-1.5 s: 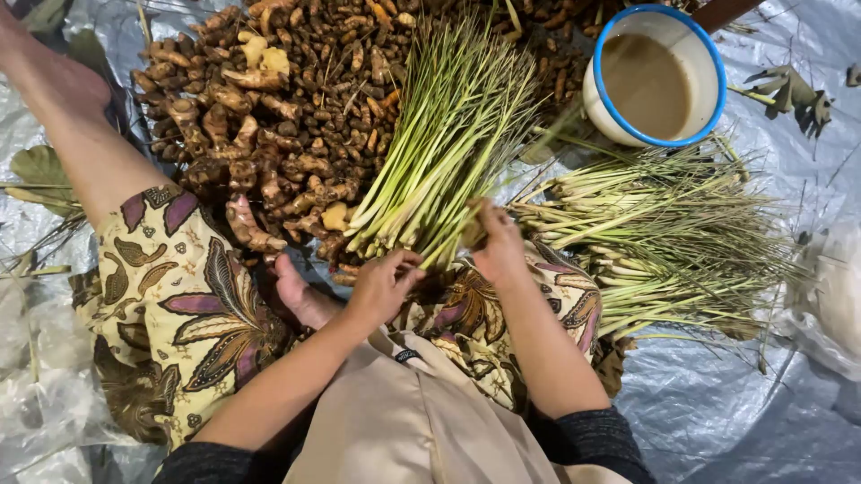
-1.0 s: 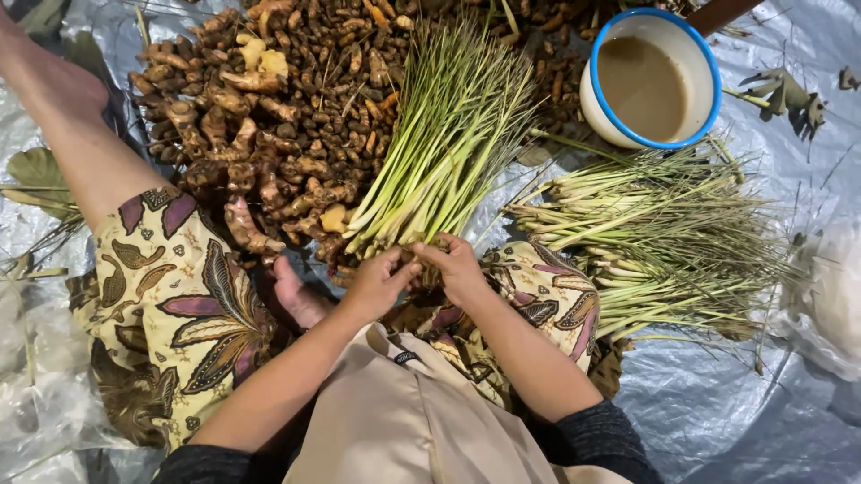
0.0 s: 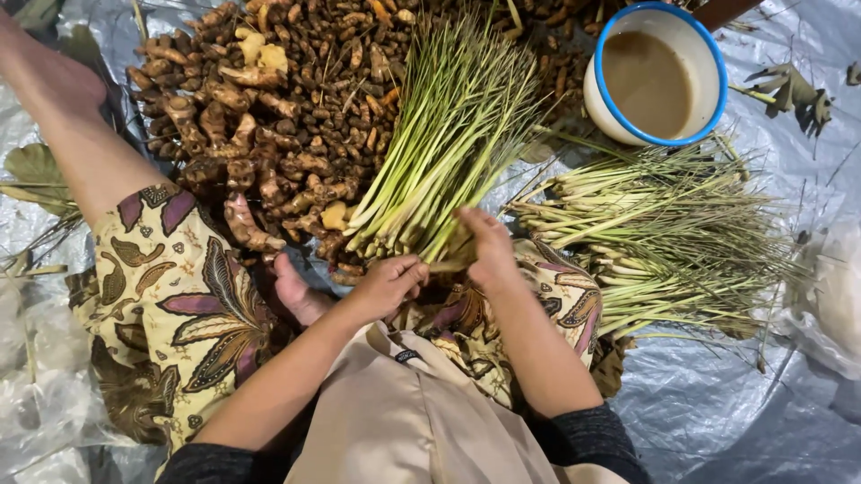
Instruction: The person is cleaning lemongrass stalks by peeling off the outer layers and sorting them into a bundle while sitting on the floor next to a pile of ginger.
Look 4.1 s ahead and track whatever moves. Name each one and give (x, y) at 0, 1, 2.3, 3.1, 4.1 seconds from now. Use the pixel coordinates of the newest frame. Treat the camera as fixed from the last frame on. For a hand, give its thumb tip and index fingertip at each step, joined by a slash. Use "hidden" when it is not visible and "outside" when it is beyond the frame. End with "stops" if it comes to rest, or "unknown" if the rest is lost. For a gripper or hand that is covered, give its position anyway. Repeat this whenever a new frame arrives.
brown wiping cloth: (457, 250) (547, 241) (415, 241) (470, 228) (413, 260)
lemongrass stalk: (470, 196) (438, 187) hidden hidden hidden
lemongrass stalk: hidden hidden (456, 178) (483, 182) (470, 186)
left hand: (425, 265)/(422, 287) (412, 258)/(386, 265) (418, 273)/(411, 258) (405, 261)/(416, 259) (396, 249)/(399, 283)
right hand: (466, 208)/(466, 214) (544, 234)/(552, 226) (421, 251)/(428, 227) (468, 233)/(467, 219) (412, 268)/(415, 255)

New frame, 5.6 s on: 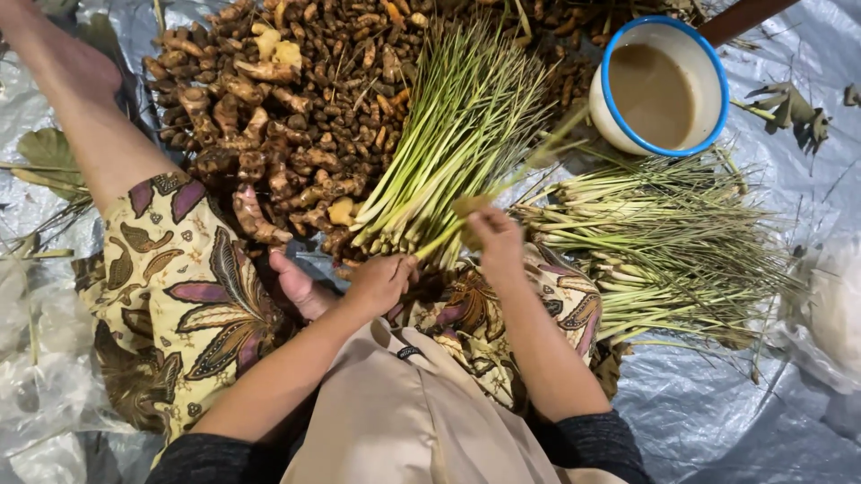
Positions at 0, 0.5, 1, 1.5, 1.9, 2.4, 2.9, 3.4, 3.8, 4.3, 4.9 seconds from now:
brown wiping cloth: (471, 215) (458, 223) (430, 245) (428, 246) (489, 209) (432, 240) (472, 214) (435, 234) (471, 214) (433, 243) (561, 202)
lemongrass stalk: (500, 186) (485, 187) (493, 179) (490, 171) (508, 189) (477, 177) (499, 187) (486, 178) (498, 194) (488, 177) (497, 207)
left hand: (412, 256)/(403, 287) (419, 258)/(408, 295) (400, 245)/(410, 281) (411, 247)/(413, 287) (429, 267)/(426, 290) (412, 251)/(412, 280) (415, 248)/(406, 284) (406, 247)/(403, 279) (427, 262)/(412, 271) (409, 248)/(410, 290) (375, 239)/(365, 278)
right hand: (473, 216)/(476, 215) (468, 213)/(473, 209) (428, 253)/(433, 241) (432, 247)/(437, 238) (498, 202)/(502, 198) (439, 235)/(446, 226) (472, 213)/(480, 206) (440, 234)/(448, 226) (477, 209)/(483, 206) (434, 241)/(443, 231) (585, 186)/(592, 186)

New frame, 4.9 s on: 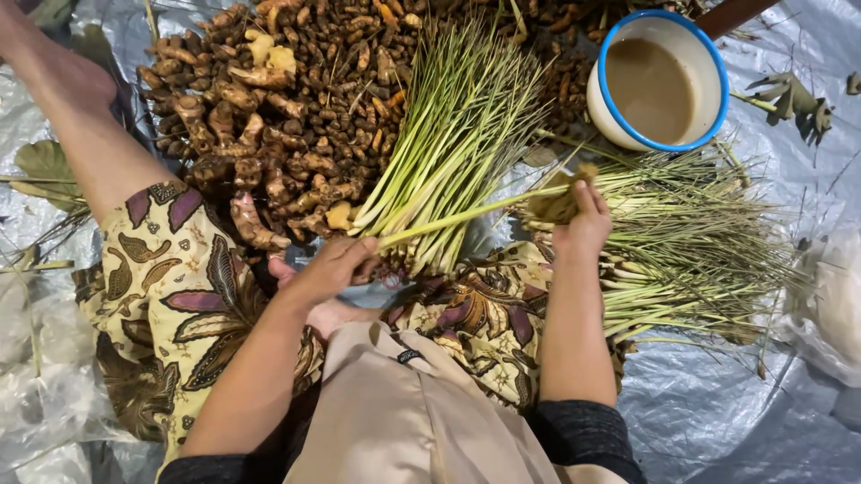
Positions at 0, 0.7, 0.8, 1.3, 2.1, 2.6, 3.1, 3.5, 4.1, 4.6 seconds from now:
brown wiping cloth: (560, 199) (543, 231) (543, 225) (486, 236) (450, 241) (429, 244) (485, 217) (422, 266) (474, 232) (430, 258)
lemongrass stalk: (495, 206) (426, 168) (428, 165) hidden hidden hidden hidden hidden hidden hidden
lemongrass stalk: hidden hidden hidden (563, 223) (366, 202) (421, 178) (485, 210) (454, 190) (482, 216) (455, 193)
left hand: (373, 240)/(364, 279) (378, 244)/(355, 254) (382, 241)/(356, 250) (388, 234)/(399, 239) (382, 244)/(384, 250) (408, 258)/(404, 250) (417, 274)/(422, 292) (401, 250)/(408, 278) (420, 268)/(410, 264) (400, 251)/(404, 285)
right hand: (584, 182)/(591, 182) (536, 225)/(549, 215) (531, 219)/(545, 211) (480, 217)/(477, 218) (410, 271)/(405, 261) (441, 240)/(430, 222) (500, 196)/(499, 193) (407, 255)/(413, 246) (477, 207)/(488, 220) (426, 234)/(434, 233)

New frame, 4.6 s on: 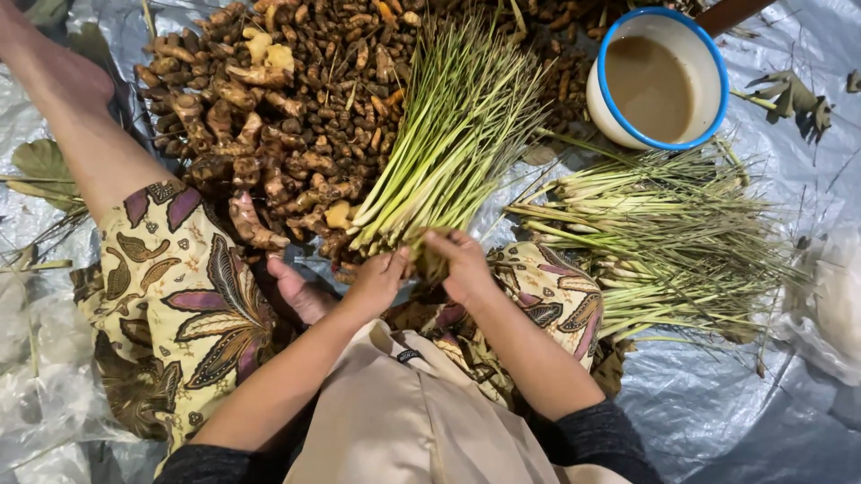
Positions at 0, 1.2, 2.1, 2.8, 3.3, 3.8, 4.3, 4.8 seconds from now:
brown wiping cloth: (430, 257) (464, 237) (486, 225) (484, 226) (431, 260) (500, 216) (582, 205) (532, 219)
lemongrass stalk: (455, 191) (476, 214) (490, 210) (487, 208) (466, 197) (491, 213) (501, 222) (422, 168)
left hand: (400, 250)/(404, 284) (424, 269)/(411, 264) (416, 265)/(414, 273) (415, 258)/(416, 288) (412, 258)/(407, 286) (414, 258)/(409, 287) (395, 258)/(390, 283) (387, 230)/(365, 252)
right hand: (426, 233)/(434, 232) (467, 209)/(473, 212) (497, 195)/(496, 199) (490, 202)/(496, 204) (418, 252)/(419, 242) (514, 188)/(512, 190) (622, 190)/(609, 196) (510, 227)/(520, 225)

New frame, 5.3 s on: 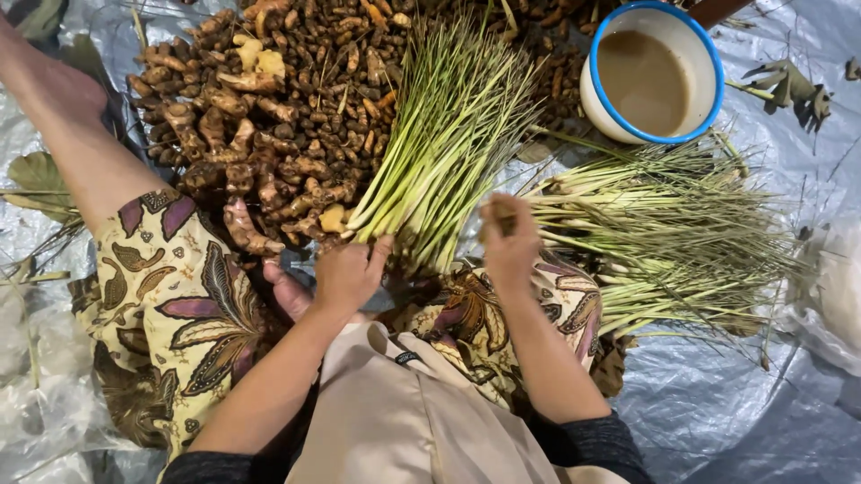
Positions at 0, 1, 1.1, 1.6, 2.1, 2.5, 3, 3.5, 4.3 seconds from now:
brown wiping cloth: (502, 221) (414, 234) (415, 236) (497, 209) (432, 241) (468, 218) (412, 244) (497, 205) (450, 223)
lemongrass stalk: (572, 204) (472, 179) (466, 176) (496, 202) (488, 191) (493, 199) (452, 182) (494, 195) (465, 185)
left hand: (390, 243)/(364, 272) (400, 255)/(407, 279) (400, 258)/(405, 284) (405, 268)/(413, 287) (406, 256)/(402, 274) (413, 264)/(409, 283) (398, 258)/(392, 286) (409, 265)/(399, 304) (399, 262)/(404, 283)
right hand: (482, 208)/(485, 195) (422, 243)/(417, 213) (415, 249)/(417, 215) (498, 196)/(506, 190) (437, 236)/(437, 217) (476, 204)/(470, 195) (399, 255)/(409, 223) (494, 191)/(510, 187) (429, 219)/(460, 193)

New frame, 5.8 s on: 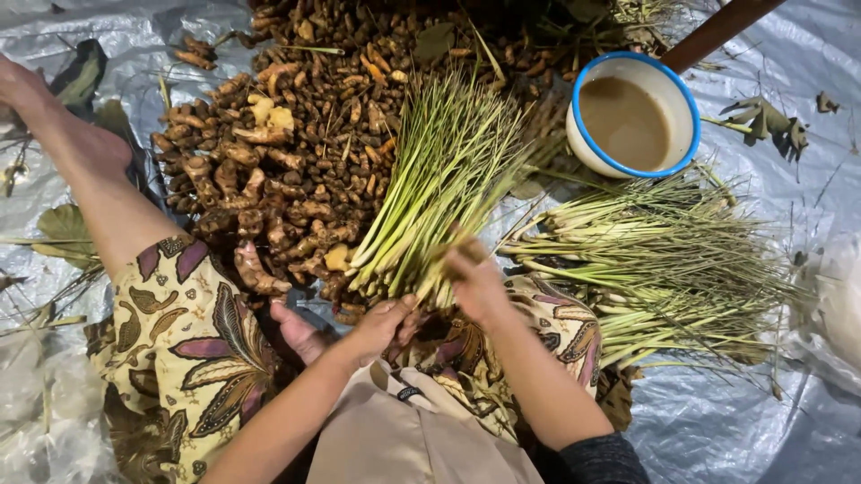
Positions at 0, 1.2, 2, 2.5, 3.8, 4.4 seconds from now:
brown wiping cloth: (460, 255) (416, 264) (433, 265) (460, 247) (554, 226) hidden
lemongrass stalk: (482, 218) (438, 213) (464, 212) (473, 214) (385, 189) (393, 180)
left hand: (410, 293)/(407, 325) (393, 288)/(399, 316) (404, 289)/(404, 296) (407, 299)/(409, 313) (356, 259)/(348, 257) (369, 261)/(374, 243)
right hand: (444, 249)/(454, 227) (397, 284)/(416, 243) (396, 257)/(437, 228) (436, 242)/(471, 214) (544, 227)/(561, 201) (541, 226)/(546, 219)

